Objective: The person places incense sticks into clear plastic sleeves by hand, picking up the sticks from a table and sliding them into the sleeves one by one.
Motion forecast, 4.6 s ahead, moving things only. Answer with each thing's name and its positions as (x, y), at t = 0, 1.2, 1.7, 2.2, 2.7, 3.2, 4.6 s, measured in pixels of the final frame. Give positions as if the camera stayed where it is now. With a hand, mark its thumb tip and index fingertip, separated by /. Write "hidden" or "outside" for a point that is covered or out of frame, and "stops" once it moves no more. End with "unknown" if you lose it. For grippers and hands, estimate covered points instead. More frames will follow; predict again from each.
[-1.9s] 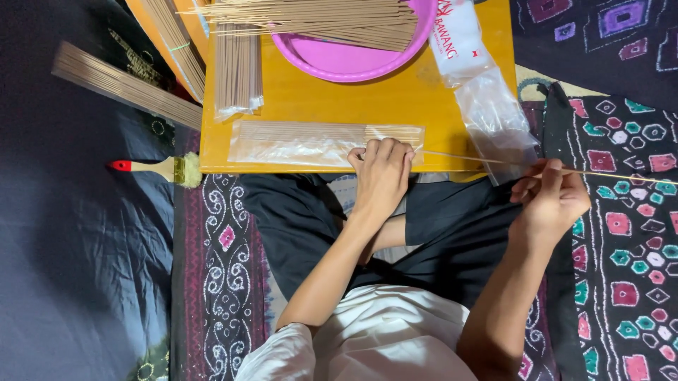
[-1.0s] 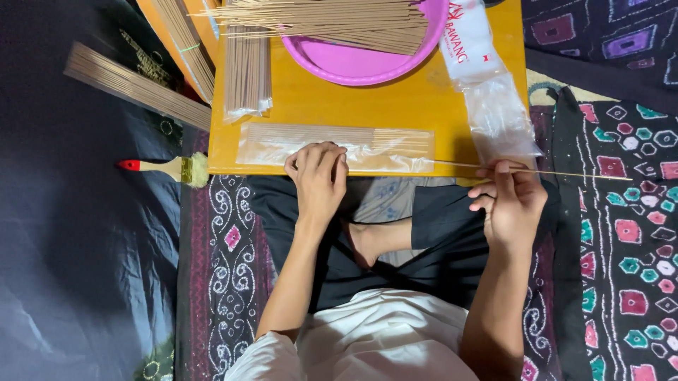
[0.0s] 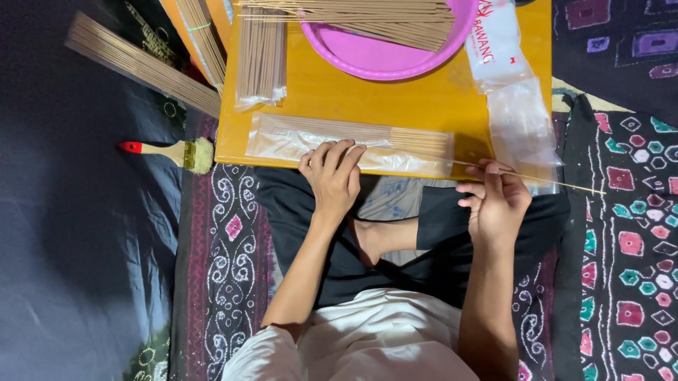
single incense stick: (487, 167) (486, 160) (477, 162) (463, 161) (459, 159) (452, 158) (445, 159)
left hand: (351, 156)/(366, 148) (373, 182)/(372, 152) (380, 177)/(370, 156) stops
right hand: (499, 167)/(487, 167) (528, 159)/(512, 158) (515, 160)/(501, 163) (498, 160)/(486, 161) (506, 160)/(490, 159) (498, 159)/(483, 160) (494, 163)/(479, 164)

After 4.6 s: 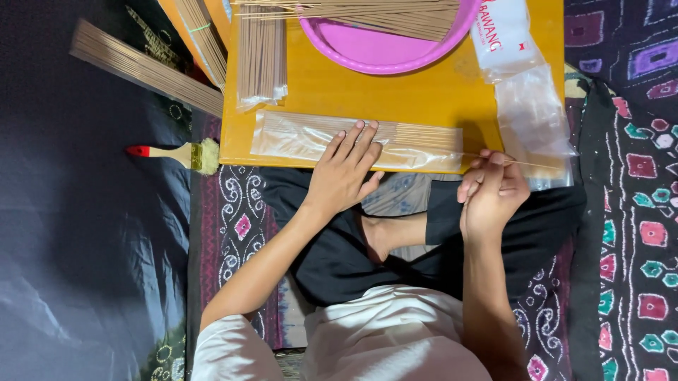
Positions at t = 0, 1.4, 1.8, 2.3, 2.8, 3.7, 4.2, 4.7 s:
single incense stick: (450, 151) (439, 150) (427, 148) (422, 149) (410, 149) (402, 144) (385, 143) (375, 141)
right hand: (502, 155)/(486, 156) (505, 157)/(485, 155) (509, 158)/(489, 154) (507, 155)/(488, 155) (494, 155)/(474, 156) (493, 151)/(477, 150) (492, 157)/(478, 155) (478, 155)/(465, 155)

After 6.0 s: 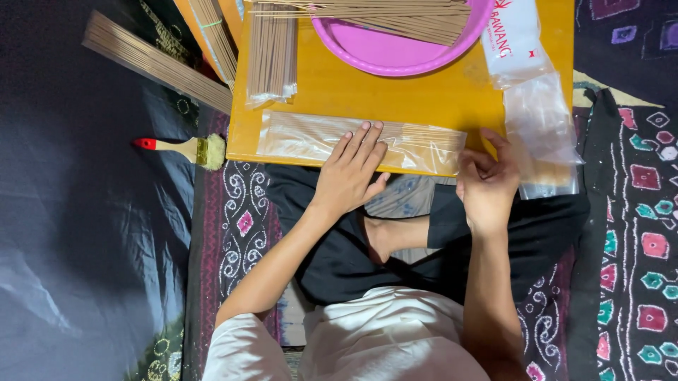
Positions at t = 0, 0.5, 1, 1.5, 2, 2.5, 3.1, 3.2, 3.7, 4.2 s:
clear plastic sleeve with incense sticks: (362, 143) (363, 143) (363, 143) (363, 141) (365, 141) (366, 141) (367, 138) (368, 138) (381, 140) (389, 139)
left hand: (391, 171)/(384, 140) (391, 171)/(384, 141) (391, 171)/(385, 142) (392, 172)/(387, 143) (359, 169)/(349, 141) (293, 152)/(278, 135) (292, 151)/(278, 134) (281, 149)/(265, 133) (317, 155)/(304, 140) (334, 155)/(321, 140)
right hand: (466, 157)/(484, 134) (466, 155)/(476, 134) (461, 157)/(473, 129) (409, 150)/(401, 147) (407, 151)/(401, 150) (408, 152)/(400, 150) (410, 152)/(401, 148) (410, 153)/(401, 149) (423, 150)/(416, 148) (429, 145)/(425, 148)

